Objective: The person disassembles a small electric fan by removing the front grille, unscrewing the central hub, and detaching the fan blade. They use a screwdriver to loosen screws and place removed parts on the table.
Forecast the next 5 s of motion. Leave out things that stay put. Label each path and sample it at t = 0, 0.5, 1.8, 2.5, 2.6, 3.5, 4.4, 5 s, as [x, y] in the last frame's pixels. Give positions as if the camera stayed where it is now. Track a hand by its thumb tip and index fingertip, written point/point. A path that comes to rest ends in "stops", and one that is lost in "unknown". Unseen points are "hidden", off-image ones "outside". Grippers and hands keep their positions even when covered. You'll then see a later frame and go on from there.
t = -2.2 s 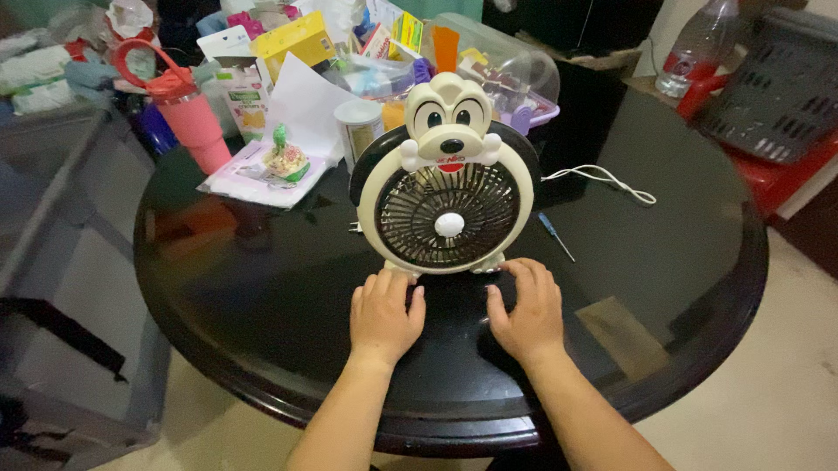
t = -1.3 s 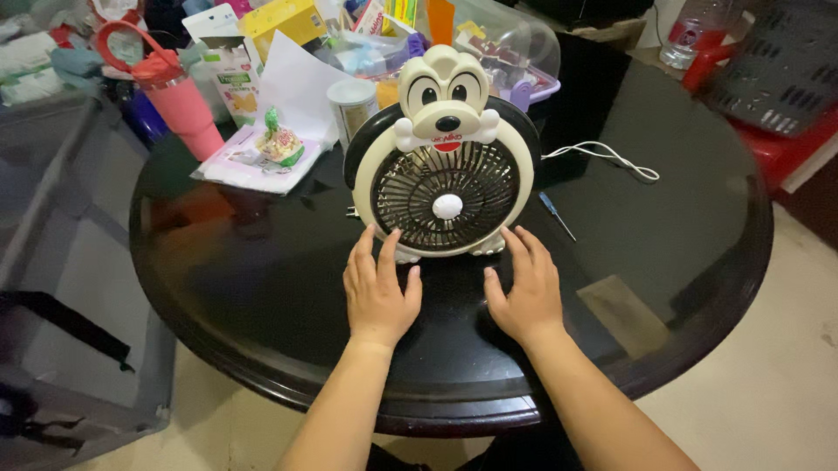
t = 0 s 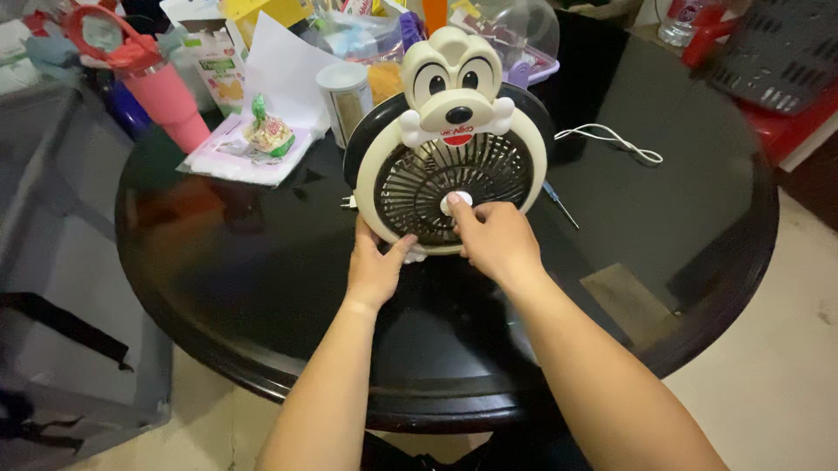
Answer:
left hand: [413, 238]/[378, 202] [411, 239]/[370, 197] [411, 239]/[361, 198] [410, 240]/[366, 200] [411, 239]/[370, 201] [412, 238]/[365, 198] stops
right hand: [453, 198]/[460, 235] [440, 207]/[475, 223] [445, 210]/[461, 194] [441, 219]/[443, 209] [444, 212]/[441, 201] [439, 216]/[441, 205] [447, 220]/[448, 193] [444, 221]/[443, 200]

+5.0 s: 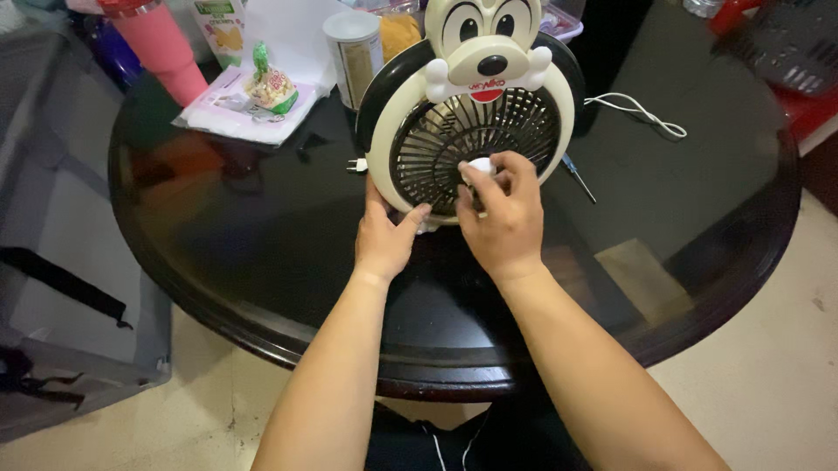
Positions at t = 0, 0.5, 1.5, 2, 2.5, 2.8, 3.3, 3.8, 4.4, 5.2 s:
cartoon dog electric fan: [471, 126] [470, 129] [465, 130] [464, 126] [442, 120] [459, 129] [479, 130] [482, 131] [479, 127] [465, 119]
round white hub cap: [479, 167] [479, 173] [510, 258] stops
blue-handled screwdriver: [579, 179] [579, 179] [576, 180] [584, 160] [610, 151] [623, 141] [615, 151] [607, 157] [635, 158] [576, 178]
left hand: [426, 209]/[376, 160] [426, 209]/[377, 163] [420, 213]/[375, 167] [420, 213]/[363, 167] [415, 216]/[357, 178] [422, 221]/[365, 178] [438, 225]/[378, 170] [473, 197]/[436, 115] [446, 181]/[428, 121] [411, 196]/[397, 140]
right hand: [463, 191]/[464, 167] [458, 192]/[468, 170] [577, 193]/[584, 186] [598, 172]/[602, 176] [598, 177]/[626, 142] [610, 147]/[603, 142] [582, 155]/[580, 157] [564, 159]/[577, 173] [615, 170]/[602, 160] [557, 183]/[561, 169]

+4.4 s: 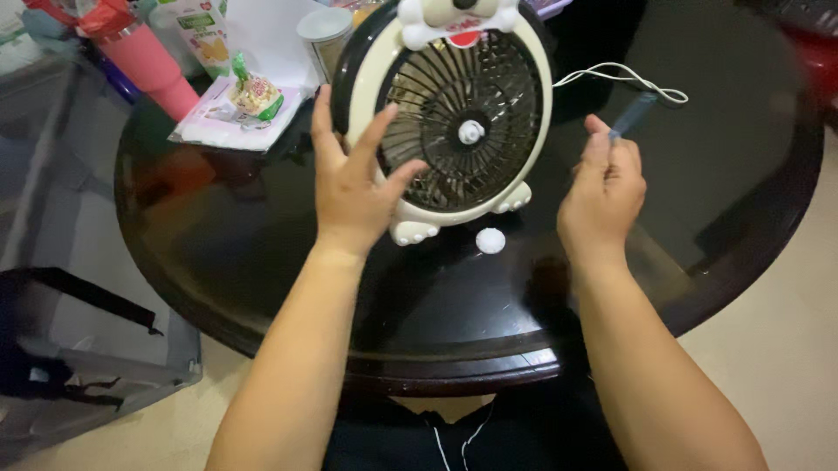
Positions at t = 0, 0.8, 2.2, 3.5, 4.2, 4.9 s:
blue-handled screwdriver: [622, 126] [553, 151] [505, 149] [495, 152] [490, 144] [497, 145]
left hand: [422, 167]/[393, 107] [391, 186]/[369, 130] [402, 186]/[378, 126] [405, 188]/[389, 127] [400, 184]/[388, 123] [398, 183]/[383, 121]
right hand: [599, 139]/[586, 131] [529, 158]/[534, 142] [505, 153]/[525, 145] [498, 158]/[502, 148] [501, 148]/[505, 131] [506, 148]/[499, 128]

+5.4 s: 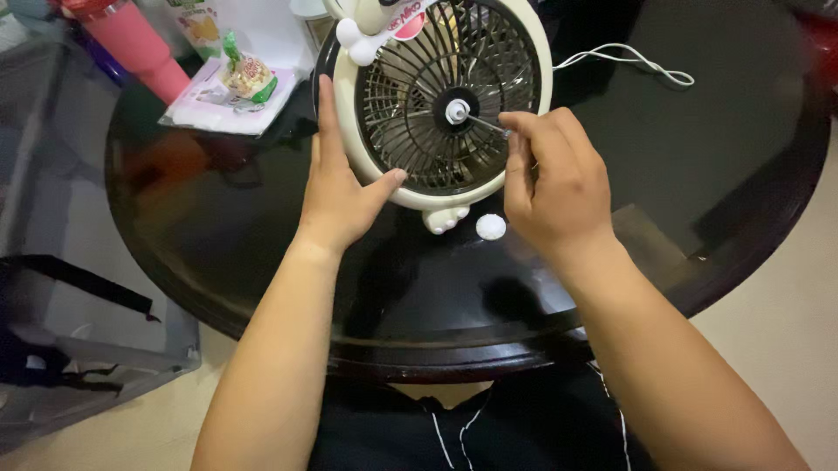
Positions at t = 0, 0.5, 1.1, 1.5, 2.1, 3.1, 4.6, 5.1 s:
blue-handled screwdriver: [499, 128] [499, 125] [490, 124] [481, 130] [476, 127] [477, 130] [475, 124] [485, 128]
left hand: [400, 178]/[317, 79] [403, 179]/[313, 79] [401, 172]/[307, 77] [381, 163]/[294, 66] [379, 169]/[296, 72] stops
right hand: [514, 136]/[506, 118] [513, 132]/[506, 116] [501, 133]/[527, 157] [488, 141]/[513, 166] [483, 139]/[507, 159] [484, 144]/[512, 162] [488, 137]/[493, 116] [491, 127]/[502, 92]

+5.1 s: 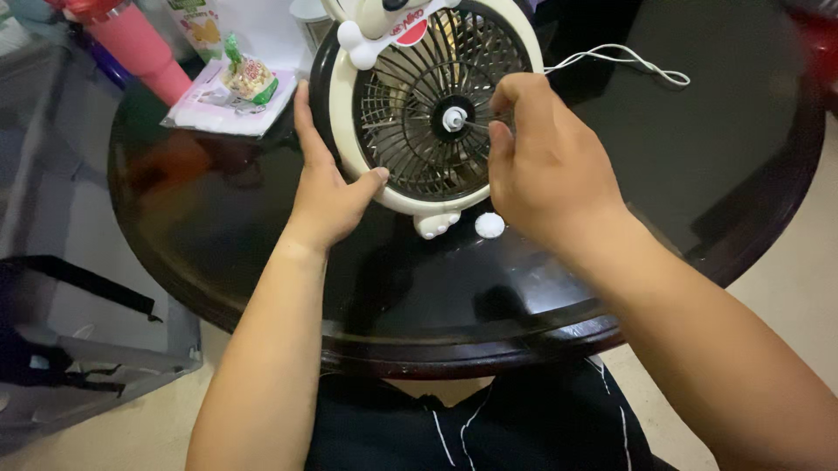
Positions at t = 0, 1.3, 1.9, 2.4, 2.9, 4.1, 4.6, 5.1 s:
cartoon dog electric fan: [431, 96] [438, 98] [439, 99] [441, 101] [441, 101] [462, 124] stops
blue-handled screwdriver: [483, 128] [511, 159] [517, 170] [519, 175] [517, 191] [479, 232] [492, 238] [504, 237]
small white hub fastener: [454, 119] [461, 123] [466, 132] [468, 137] [469, 156] hidden hidden hidden
left hand: [382, 173]/[298, 79] [387, 172]/[305, 83] [387, 172]/[307, 82] [389, 170]/[309, 82] [389, 172]/[310, 79] [368, 374]/[362, 383] [351, 308]/[348, 296] [357, 287]/[352, 269]
right hand: [489, 127]/[499, 92] [516, 167]/[527, 149] [526, 179]/[535, 170] [528, 186]/[537, 177] [528, 202]/[536, 192] [498, 243]/[494, 236] [509, 241]/[511, 233] [528, 238]/[525, 230]

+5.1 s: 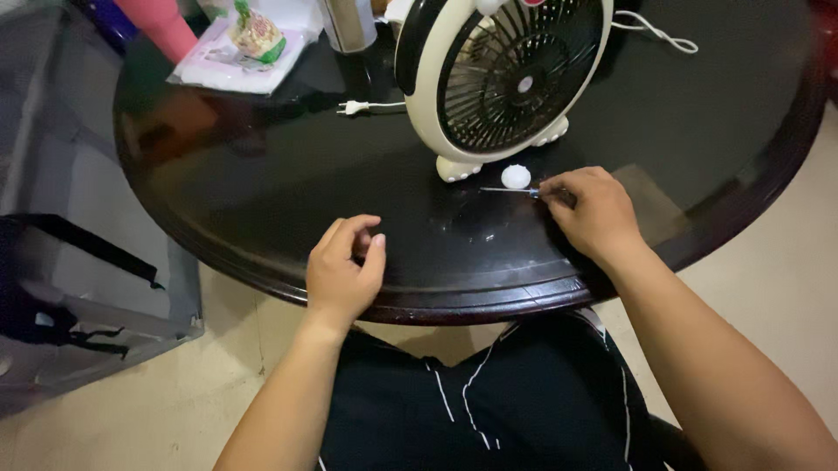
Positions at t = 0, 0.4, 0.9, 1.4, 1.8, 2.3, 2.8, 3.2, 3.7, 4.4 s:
cartoon dog electric fan: [504, 68] [504, 68] [504, 40] [498, 36] [498, 36] [500, 37] [494, 36] [491, 41] [476, 34] [483, 34]
round black front grille: [521, 75] [521, 75] [521, 75] [521, 75] [521, 75] [521, 75] [521, 75] [521, 75] [498, 38] [505, 48]
left hand: [381, 237]/[376, 219] [446, 163]/[419, 106] [454, 133]/[385, 53] [446, 132]/[379, 46] [439, 130]/[372, 42] [442, 131]/[379, 41] [441, 125]/[376, 45] [424, 122]/[362, 34] [428, 94]/[385, 31] [407, 75]/[395, 69]
right hand: [547, 196]/[545, 188] [575, 109]/[586, 84] [571, 77]/[591, 39] [556, 81]/[561, 57] [531, 94]/[547, 73] [555, 85]/[572, 61] [554, 84]/[562, 60] [583, 68]/[601, 39] [546, 80]/[564, 48] [561, 77]/[578, 46]

